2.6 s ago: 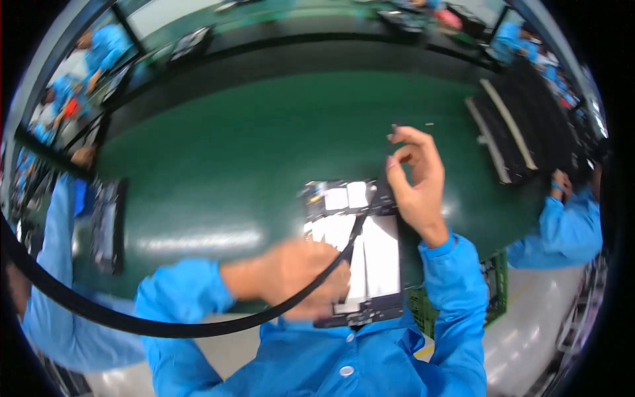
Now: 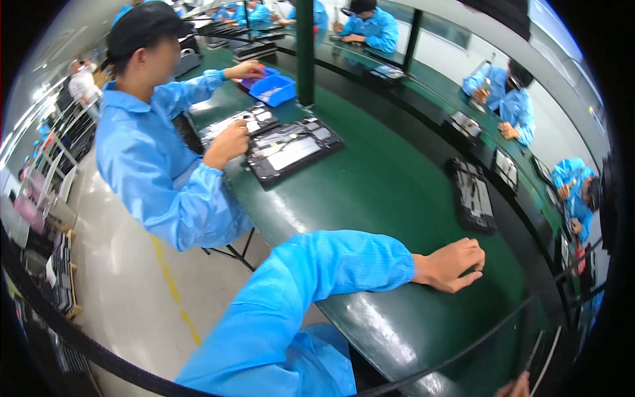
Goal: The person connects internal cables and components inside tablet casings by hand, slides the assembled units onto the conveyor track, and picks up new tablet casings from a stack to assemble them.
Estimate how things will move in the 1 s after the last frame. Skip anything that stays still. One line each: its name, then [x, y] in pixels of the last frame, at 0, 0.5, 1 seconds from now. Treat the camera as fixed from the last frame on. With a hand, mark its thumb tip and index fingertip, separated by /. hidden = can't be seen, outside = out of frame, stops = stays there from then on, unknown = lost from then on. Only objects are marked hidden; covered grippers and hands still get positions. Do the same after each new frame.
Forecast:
left hand: [475, 278]/[475, 270] [449, 298]/[472, 284] [445, 305]/[470, 279]
right hand: [499, 386]/[510, 373] [393, 377]/[394, 360] [489, 307]/[496, 287]

